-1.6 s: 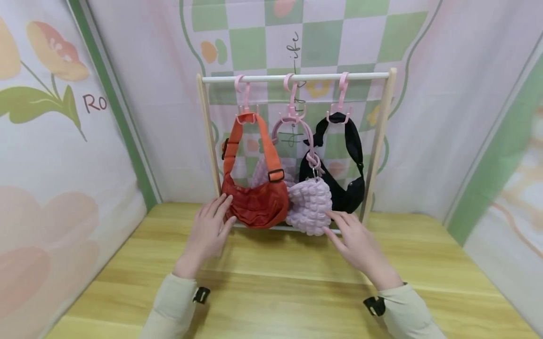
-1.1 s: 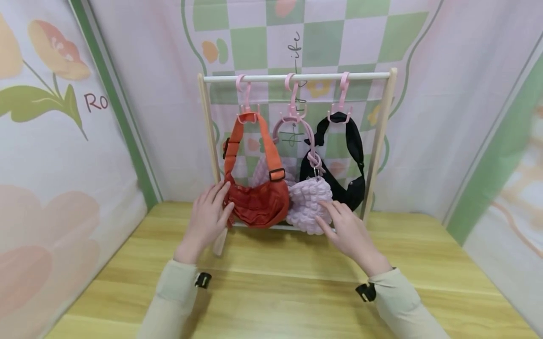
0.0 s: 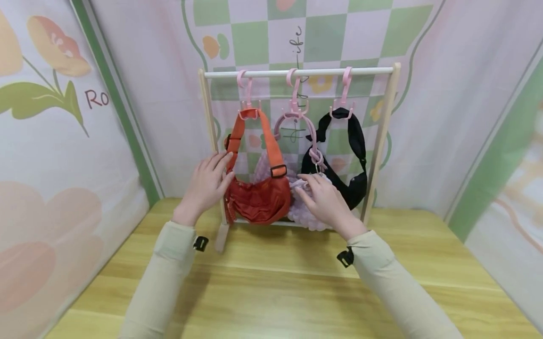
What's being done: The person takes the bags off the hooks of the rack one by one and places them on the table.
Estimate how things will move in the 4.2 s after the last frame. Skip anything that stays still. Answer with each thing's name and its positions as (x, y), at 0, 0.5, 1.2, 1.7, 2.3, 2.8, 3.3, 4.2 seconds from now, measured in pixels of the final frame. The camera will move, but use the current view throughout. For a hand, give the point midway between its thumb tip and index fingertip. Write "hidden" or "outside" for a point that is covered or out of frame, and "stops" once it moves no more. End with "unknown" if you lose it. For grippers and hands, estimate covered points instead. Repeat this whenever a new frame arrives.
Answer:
left hand: (244, 163) (243, 150) (243, 132) (244, 117) (246, 97) (249, 85) (254, 80) (258, 79)
right hand: (308, 183) (302, 171) (295, 161) (289, 157) (285, 153) (283, 150) (281, 149) (282, 145)

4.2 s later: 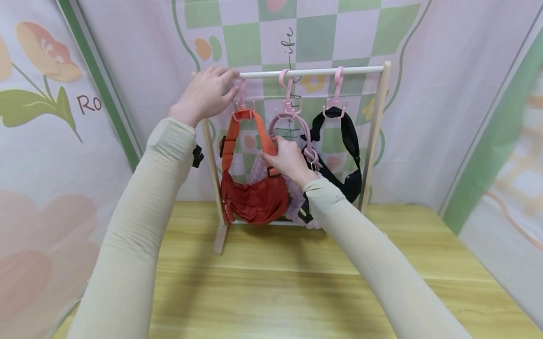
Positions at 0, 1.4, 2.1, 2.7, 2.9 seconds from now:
right hand: (276, 146) (276, 136) (275, 122) (276, 110) (275, 106)

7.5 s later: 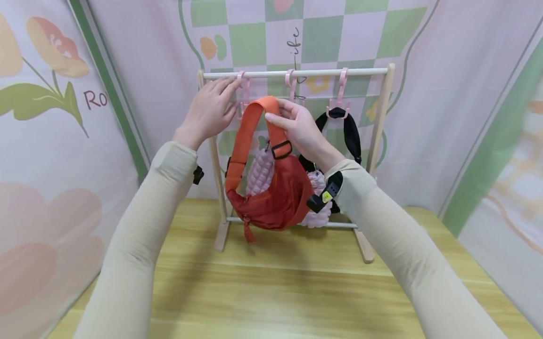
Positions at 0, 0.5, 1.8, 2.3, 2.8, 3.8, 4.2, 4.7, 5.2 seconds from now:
red-orange waist bag: (273, 202) (276, 211) (288, 228) (290, 232) (292, 235) (287, 235) (283, 235) (280, 233) (279, 233)
left hand: (250, 91) (243, 105) (255, 162) (272, 184) (276, 196) (267, 190) (263, 186) (261, 184) (259, 182)
right hand: (277, 107) (280, 121) (300, 142) (307, 147) (315, 149) (326, 156) (330, 161) (334, 167) (337, 176)

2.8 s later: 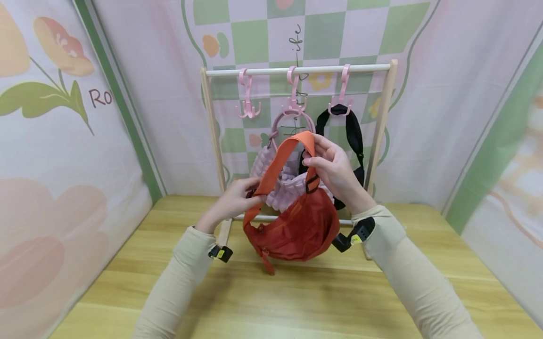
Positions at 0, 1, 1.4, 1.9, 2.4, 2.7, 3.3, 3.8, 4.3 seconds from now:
red-orange waist bag: (294, 232) (289, 232) (285, 231) (281, 230) (281, 230) (281, 232) stops
left hand: (278, 193) (269, 187) (265, 183) (264, 181) (261, 179) (261, 179) (260, 182) (258, 186) (257, 187)
right hand: (317, 146) (328, 153) (332, 158) (335, 164) (339, 173) (339, 179) (340, 186) (339, 190) (340, 191)

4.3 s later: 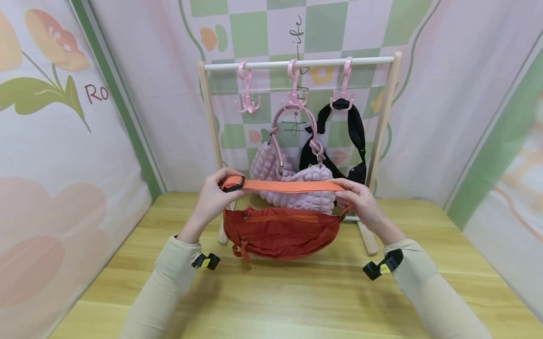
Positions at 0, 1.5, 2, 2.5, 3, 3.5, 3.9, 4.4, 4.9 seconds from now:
red-orange waist bag: (282, 233) (279, 232) (277, 229) (274, 225) (268, 226) (262, 230) (259, 237) (251, 247) (244, 253)
left hand: (257, 184) (246, 177) (241, 176) (238, 184) (229, 186) (217, 190) (213, 194) (206, 201) (198, 208)
right hand: (342, 188) (342, 184) (346, 187) (347, 191) (342, 194) (337, 195) (334, 197) (324, 205) (315, 210)

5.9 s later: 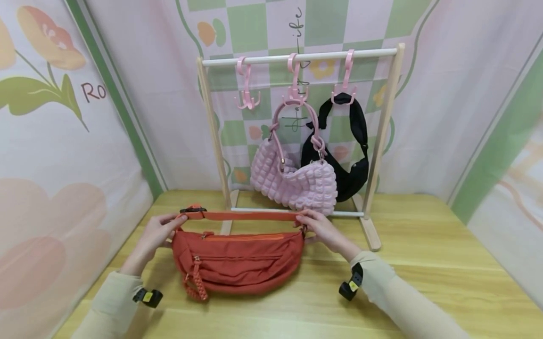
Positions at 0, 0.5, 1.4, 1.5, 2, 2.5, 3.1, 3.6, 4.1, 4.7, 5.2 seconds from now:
red-orange waist bag: (238, 262) (234, 265) (227, 268) (227, 268) (224, 270) (222, 273) (221, 277) stops
left hand: (197, 215) (192, 219) (190, 223) (190, 223) (191, 228) (190, 231) (191, 238) (190, 242) (189, 243) (187, 243) (183, 241)
right hand: (307, 217) (302, 222) (296, 231) (295, 231) (291, 234) (289, 238) stops

